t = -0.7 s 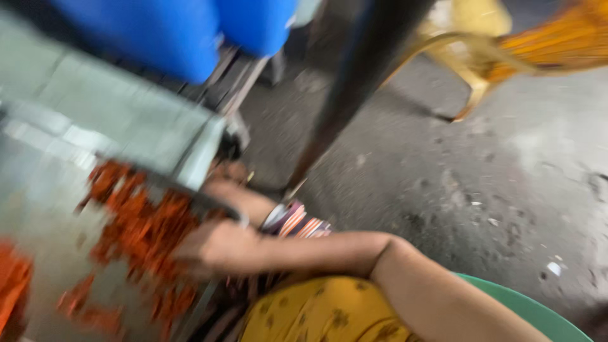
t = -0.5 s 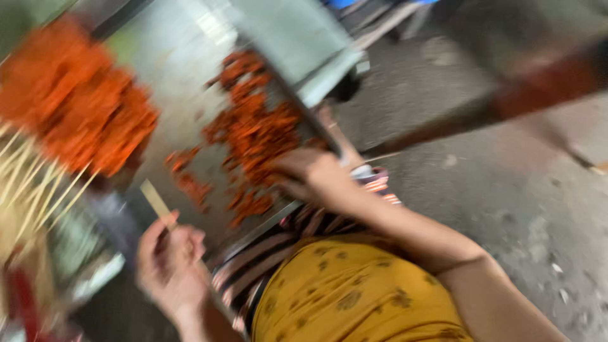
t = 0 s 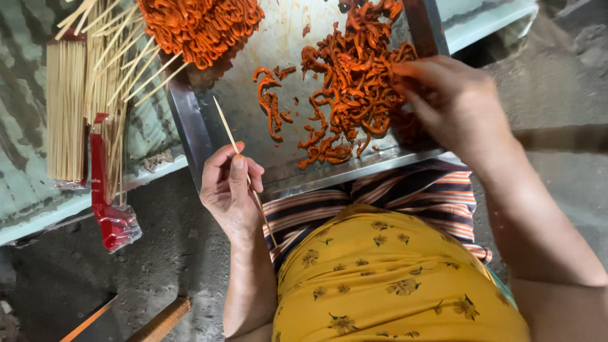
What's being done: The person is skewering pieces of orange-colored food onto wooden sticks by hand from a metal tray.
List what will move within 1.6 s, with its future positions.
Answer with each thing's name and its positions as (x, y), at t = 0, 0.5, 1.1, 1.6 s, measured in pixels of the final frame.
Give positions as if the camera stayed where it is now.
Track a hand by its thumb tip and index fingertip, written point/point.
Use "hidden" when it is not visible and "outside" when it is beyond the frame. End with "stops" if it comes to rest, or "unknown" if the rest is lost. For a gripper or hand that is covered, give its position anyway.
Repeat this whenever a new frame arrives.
right hand: (403, 92)/(402, 70) (327, 165)/(307, 146) (372, 73)/(366, 51) (406, 115)/(395, 90)

